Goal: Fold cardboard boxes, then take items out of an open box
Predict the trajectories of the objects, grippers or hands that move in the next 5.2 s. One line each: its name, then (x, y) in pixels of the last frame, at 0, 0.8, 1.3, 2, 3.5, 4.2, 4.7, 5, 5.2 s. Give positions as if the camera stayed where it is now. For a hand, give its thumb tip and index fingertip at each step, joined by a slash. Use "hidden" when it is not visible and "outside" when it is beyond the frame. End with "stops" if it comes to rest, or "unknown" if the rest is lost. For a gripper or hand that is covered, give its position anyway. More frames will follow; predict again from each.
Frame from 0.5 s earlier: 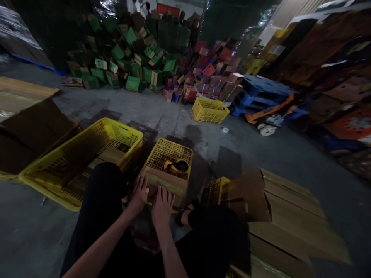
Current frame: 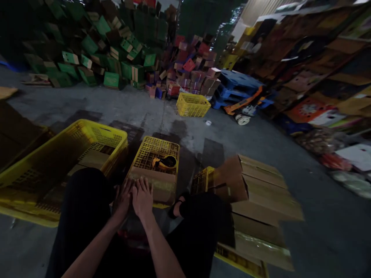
left hand: (130, 193)/(135, 182) (155, 196)/(159, 186) (164, 201)/(170, 189) (160, 201)/(170, 189) (164, 189)/(166, 179) (142, 176)/(139, 167) (146, 188)/(143, 175) (153, 198)/(150, 183) (153, 200)/(154, 187)
right hand: (135, 187)/(136, 179) (168, 193)/(170, 186) (168, 202)/(169, 194) (174, 186)/(173, 180) (173, 199)/(171, 193) (174, 198)/(171, 190) unknown

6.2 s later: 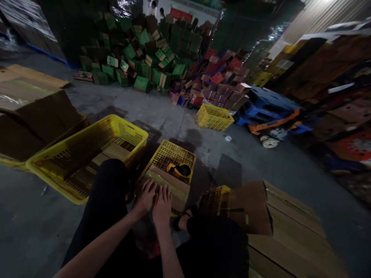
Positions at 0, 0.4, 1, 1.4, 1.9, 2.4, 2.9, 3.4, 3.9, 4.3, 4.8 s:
left hand: (153, 191)/(156, 184) (156, 186)/(158, 177) (151, 183)/(154, 174) unknown
right hand: (158, 194)/(161, 186) (158, 193)/(159, 184) (156, 182)/(158, 177) (150, 181)/(153, 175) (178, 197)/(183, 192) (182, 202)/(189, 195) (168, 203)/(179, 196) (150, 192)/(160, 182) (168, 201)/(178, 194) (170, 202)/(181, 196) (166, 201)/(177, 193)

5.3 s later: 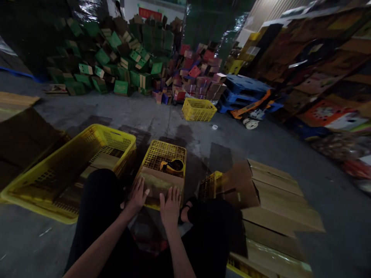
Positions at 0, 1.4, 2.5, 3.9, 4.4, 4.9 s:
left hand: (147, 188)/(145, 178) (148, 186)/(148, 177) (162, 199)/(164, 188) (150, 181)/(147, 173) (153, 198)/(155, 186) (145, 187)/(146, 178)
right hand: (161, 194)/(171, 187) (166, 192)/(170, 183) (166, 203)/(171, 193) (170, 197)/(179, 189) (156, 195)/(165, 186) (151, 192)/(159, 183)

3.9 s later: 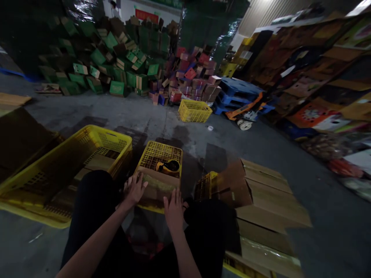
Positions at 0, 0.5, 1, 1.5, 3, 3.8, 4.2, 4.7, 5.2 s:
small taped brown cardboard box: (155, 188) (154, 188) (153, 186) (153, 187) (168, 186) (157, 181) stops
left hand: (145, 182)/(143, 173) (149, 199)/(151, 187) (141, 188)/(142, 179) (130, 179)/(133, 176) (149, 183)/(153, 179) (152, 185)/(156, 174) (160, 182)/(166, 172) (161, 182)/(166, 174) (162, 182)/(164, 170)
right hand: (166, 197)/(175, 189) (152, 196)/(161, 187) (147, 193)/(155, 183) (133, 182)/(133, 176) (157, 190)/(166, 173) (163, 185)/(160, 175) (165, 185)/(162, 176) (167, 177)/(164, 169) (167, 183)/(170, 170)

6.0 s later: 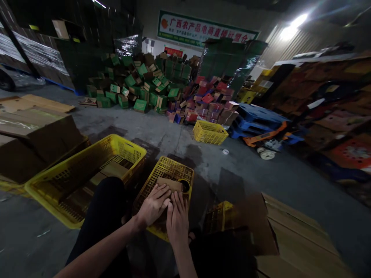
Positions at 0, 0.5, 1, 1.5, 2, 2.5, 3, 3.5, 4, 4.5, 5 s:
left hand: (168, 200)/(173, 192) (159, 208)/(166, 198) (160, 208)/(165, 199) (158, 207)/(165, 201) (162, 206)/(168, 196) (164, 203)/(167, 188) (162, 204)/(168, 195) (165, 206)/(172, 197) (168, 207)/(174, 195) (168, 205)/(175, 197) (167, 206)/(173, 199)
right hand: (169, 206)/(171, 193) (168, 203)/(171, 191) (164, 209)/(167, 195) (163, 210)/(163, 198) (168, 205)/(168, 191) (171, 208)/(171, 196) (170, 205)/(172, 194) (168, 215)/(171, 201) (169, 218)/(172, 205) (173, 204)/(176, 193) (165, 219)/(170, 204)

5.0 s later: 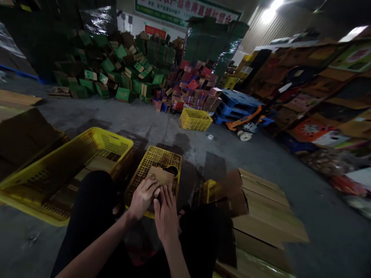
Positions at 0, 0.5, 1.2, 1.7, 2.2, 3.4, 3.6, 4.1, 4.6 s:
left hand: (157, 189)/(162, 182) (157, 189)/(160, 185) (152, 192)/(152, 174) (147, 191)/(153, 173) (146, 188)/(151, 173) (154, 200)/(161, 189) (154, 198)/(161, 190) (154, 197)/(160, 190) (154, 200)/(159, 187)
right hand: (155, 200)/(160, 187) (159, 198)/(159, 189) (160, 183)/(162, 174) (153, 184)/(154, 172) (153, 195)/(153, 183) (159, 189)/(162, 179) (152, 190)/(155, 178) (150, 186)/(153, 175) (161, 203)/(163, 187)

